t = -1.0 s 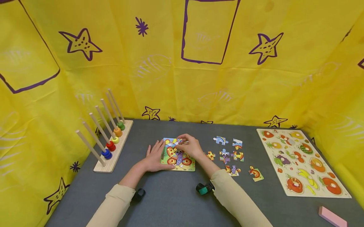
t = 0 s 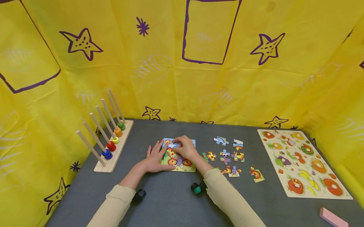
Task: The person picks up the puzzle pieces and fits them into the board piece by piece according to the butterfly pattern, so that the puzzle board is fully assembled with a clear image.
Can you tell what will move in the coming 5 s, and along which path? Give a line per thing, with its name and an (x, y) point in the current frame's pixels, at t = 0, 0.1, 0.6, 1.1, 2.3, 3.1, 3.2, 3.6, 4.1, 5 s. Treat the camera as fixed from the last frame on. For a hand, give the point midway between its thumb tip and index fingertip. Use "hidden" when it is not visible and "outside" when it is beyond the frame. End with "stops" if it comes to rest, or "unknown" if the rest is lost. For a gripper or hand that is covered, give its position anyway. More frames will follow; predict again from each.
rainbow puzzle piece: (221, 141) (221, 141) (221, 141) (221, 141) (221, 141) (207, 140) (201, 141) (182, 145) (178, 145) (178, 145)
right hand: (170, 146) (170, 146) (171, 146) (173, 144) (220, 141) (208, 137) (202, 138) (185, 142) (177, 142) (178, 143)

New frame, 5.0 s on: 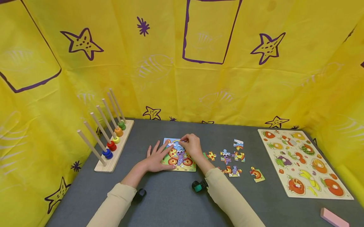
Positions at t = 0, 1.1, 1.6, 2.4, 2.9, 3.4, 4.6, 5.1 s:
cloud corner puzzle piece: (238, 144) (238, 144) (238, 144) (238, 144) (239, 144) (239, 144) (194, 144) (189, 144)
left hand: (171, 156) (172, 157) (175, 156) (178, 157) stops
right hand: (178, 142) (178, 146) (178, 146) (214, 137) (238, 143) (239, 145) (194, 141) (188, 142)

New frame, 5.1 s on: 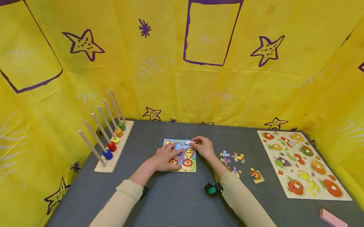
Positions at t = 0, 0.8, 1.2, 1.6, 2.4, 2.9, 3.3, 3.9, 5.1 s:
tree and yellow wing puzzle piece: (209, 157) (209, 157) (209, 157) (209, 157) (209, 157) (209, 157) (209, 157) (207, 156) (169, 152)
left hand: (180, 159) (181, 159) (181, 159) (181, 159) (182, 158) (171, 153) (161, 160) (161, 161) (163, 162)
right hand: (188, 143) (188, 144) (188, 144) (187, 147) (186, 147) (200, 148) (210, 157) (209, 155) (171, 154)

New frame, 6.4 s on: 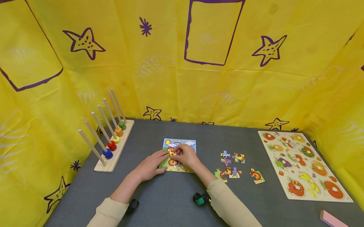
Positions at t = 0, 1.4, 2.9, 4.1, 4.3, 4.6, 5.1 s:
butterfly face puzzle piece: (226, 157) (227, 157) (192, 154) (181, 155) stops
right hand: (170, 156) (224, 158) (193, 152) (179, 151) stops

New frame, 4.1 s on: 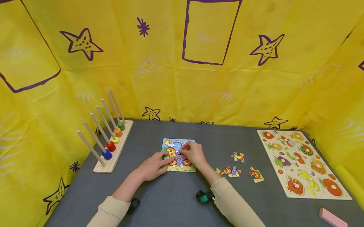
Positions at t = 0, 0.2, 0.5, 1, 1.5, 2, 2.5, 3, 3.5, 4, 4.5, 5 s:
yellow spotted wing puzzle piece: (238, 156) (238, 156) (238, 156) (238, 156) (238, 156) (238, 156) (238, 156) (238, 157) (232, 156) (206, 155) (190, 153) (188, 153)
right hand: (178, 151) (178, 151) (178, 151) (176, 151) (176, 154) (189, 151) (222, 153) (241, 158) (236, 155) (209, 153) (191, 151) (189, 151)

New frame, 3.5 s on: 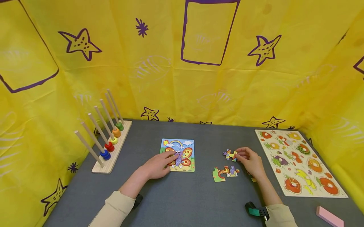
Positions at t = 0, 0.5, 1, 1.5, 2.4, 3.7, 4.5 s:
yellow spotted wing puzzle piece: (230, 155) (205, 155) (188, 153) stops
left hand: (172, 162) (172, 161) (172, 161) (174, 161) (174, 161) (171, 160) (157, 174)
right hand: (234, 154) (208, 153) (190, 151) (188, 151) (187, 154) (218, 175) (217, 175)

